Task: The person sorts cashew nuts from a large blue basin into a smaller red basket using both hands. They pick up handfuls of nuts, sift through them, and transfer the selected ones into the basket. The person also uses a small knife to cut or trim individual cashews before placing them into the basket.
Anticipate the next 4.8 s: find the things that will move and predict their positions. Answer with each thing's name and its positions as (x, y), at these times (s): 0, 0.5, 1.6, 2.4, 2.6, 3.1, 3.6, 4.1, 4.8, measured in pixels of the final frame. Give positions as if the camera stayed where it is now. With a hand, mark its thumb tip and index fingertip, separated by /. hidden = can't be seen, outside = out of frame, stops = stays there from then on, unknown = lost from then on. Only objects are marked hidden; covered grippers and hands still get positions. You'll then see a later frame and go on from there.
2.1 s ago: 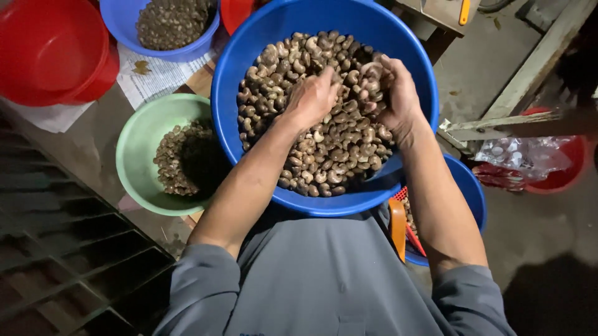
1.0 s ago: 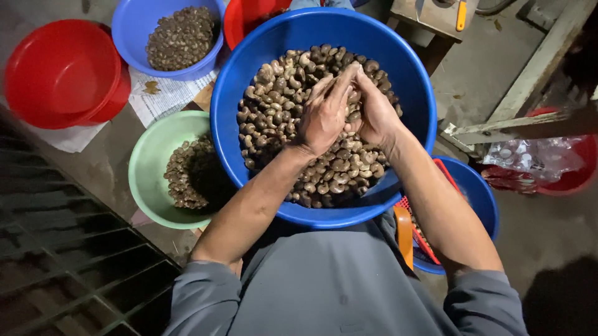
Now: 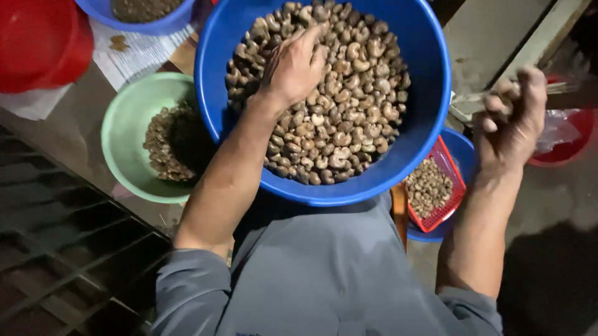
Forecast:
handful of cashews: (502, 101) (430, 188) hidden hidden hidden hidden hidden hidden hidden
left hand: (319, 51)/(325, 30) (313, 64)/(325, 56) (291, 63)/(298, 67) (322, 93)/(323, 102) (315, 89)/(321, 96) (300, 73)/(307, 75) (320, 85)/(318, 80) (304, 27)/(313, 26) (301, 81)/(306, 91)
right hand: (526, 83)/(520, 77) (441, 166)/(436, 168) (339, 64)/(328, 49) (370, 44)/(363, 44) (351, 74)/(352, 59) (359, 46)/(351, 51) (341, 61)/(352, 56) (335, 84)/(350, 88) (353, 26)/(354, 54)

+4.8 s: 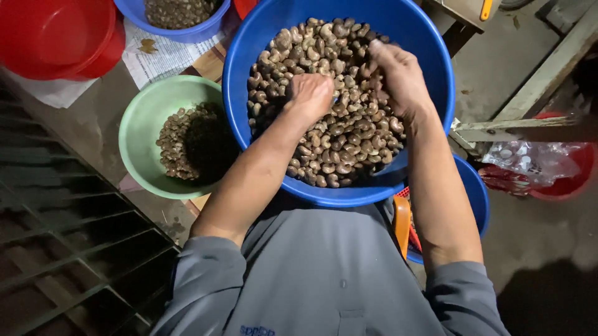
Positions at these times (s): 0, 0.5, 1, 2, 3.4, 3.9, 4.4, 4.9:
handful of cashews: (376, 82) (348, 102) (363, 85) hidden (388, 76) (503, 122) (442, 207) hidden
left hand: (319, 90)/(323, 100) (329, 66)/(326, 82) (333, 70)/(335, 74) (330, 38)/(329, 54) (386, 62)/(391, 50) (319, 119)/(317, 114) (317, 120)/(317, 117) (315, 136)/(312, 124)
right hand: (376, 42)/(375, 67) (345, 110)/(344, 102) (358, 80)/(349, 77) (358, 99)/(364, 103) (410, 38)/(387, 62) (541, 100)/(508, 102) (468, 187)/(456, 190) (449, 104)/(454, 89)

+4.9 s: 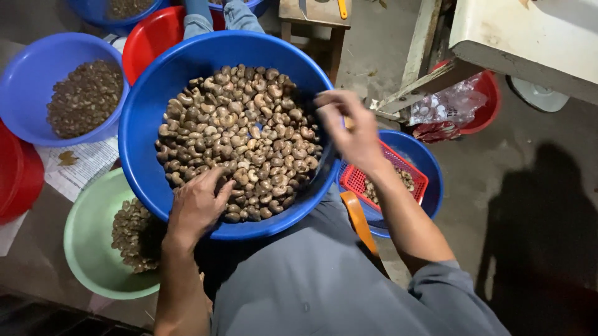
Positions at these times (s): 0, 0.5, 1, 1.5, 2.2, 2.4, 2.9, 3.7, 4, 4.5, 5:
left hand: (231, 184)/(225, 173) (229, 184)/(223, 171) (227, 185)/(226, 174) (227, 185)/(228, 171) (230, 184)/(227, 171) (232, 185)/(227, 171) (231, 188)/(227, 169) (138, 148)/(111, 131) (141, 144)/(115, 126) (142, 148)/(115, 131) (139, 152)/(110, 136)
right hand: (325, 112)/(322, 98) (282, 157)/(264, 150) (280, 168)/(275, 154) (279, 176)/(273, 159) (273, 176)/(266, 162) (271, 177)/(265, 162) (339, 43)/(336, 40) (310, 45)/(305, 31) (308, 36)/(305, 20) (315, 28)/(312, 16) (321, 15)/(319, 11)

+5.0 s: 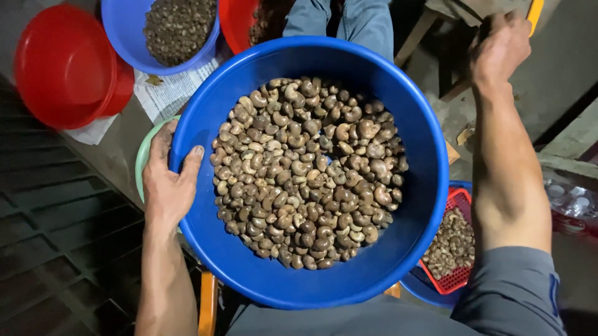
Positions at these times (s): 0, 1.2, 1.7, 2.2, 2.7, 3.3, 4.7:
large blue basin: (308, 172) (263, 231) stops
small knife: (469, 12) (204, 196) (220, 212) (239, 266) (234, 271) (236, 279) (223, 261)
single cashew nut: hidden hidden (308, 174) (320, 196) (305, 220) (309, 220) hidden
left hand: (198, 152)/(176, 124) (230, 177)/(244, 166) (250, 189)/(272, 178) (293, 240)/(294, 231) (279, 245)/(288, 236) (286, 254)/(293, 247) (261, 232)/(273, 220)
right hand: (489, 27)/(490, 19) (324, 168)/(325, 153) (315, 181)/(314, 158) (322, 210)/(323, 182) (305, 233)/(307, 204) (307, 233)/(312, 204) (370, 223)/(366, 214)

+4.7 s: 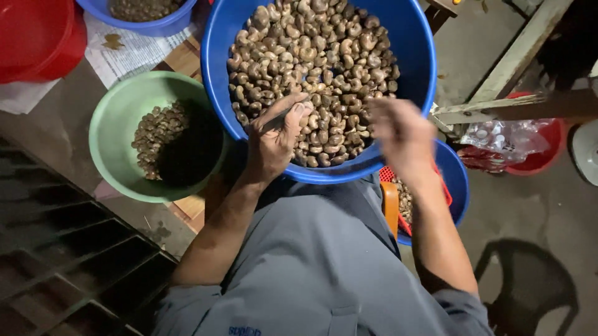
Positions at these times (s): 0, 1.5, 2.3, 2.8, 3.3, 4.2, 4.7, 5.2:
small knife: (278, 119) (294, 128) (282, 125) (283, 118) (275, 121) (289, 126) (284, 127) (283, 127)
single cashew nut: hidden (327, 115) (327, 121) (453, 161) hidden hidden hidden hidden
left hand: (301, 107)/(309, 98) (321, 122)/(327, 114) (314, 116)/(320, 113) (312, 107)/(317, 104) (301, 107)/(310, 98) (320, 119)/(326, 110) stops
right hand: (378, 113)/(376, 104) (325, 127)/(323, 104) (323, 126)/(330, 123) (442, 152)/(450, 153) (360, 110)/(355, 101) (335, 118)/(326, 109) (335, 116)/(330, 110) (334, 119)/(332, 110)

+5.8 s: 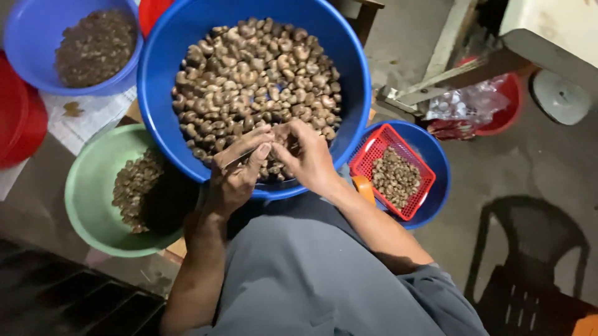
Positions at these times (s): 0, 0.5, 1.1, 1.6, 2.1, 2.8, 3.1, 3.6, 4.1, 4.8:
small knife: (243, 156) (229, 154) (201, 158) (196, 163) (218, 165) (214, 164) (221, 164) (223, 162) (218, 155) (193, 153)
single cashew nut: hidden hidden hidden hidden (263, 130) (263, 136) (266, 134) (275, 144) (408, 153) hidden
left hand: (266, 144)/(272, 136) (250, 136)/(259, 130) (216, 142)/(217, 122) (211, 143)/(215, 126) (243, 144)/(248, 131) (241, 147)/(248, 134) (247, 149)/(254, 139) (251, 147)/(259, 138) (242, 135)/(253, 128) (208, 132)/(213, 116)
right hand: (269, 147)/(280, 140) (365, 124)/(375, 118) (379, 111)/(380, 101) (257, 132)/(257, 128) (277, 128)/(272, 123) (275, 136)/(273, 132) (274, 139)/(273, 132) (277, 143)/(286, 136) (397, 146)/(406, 145) (242, 144)/(249, 137)

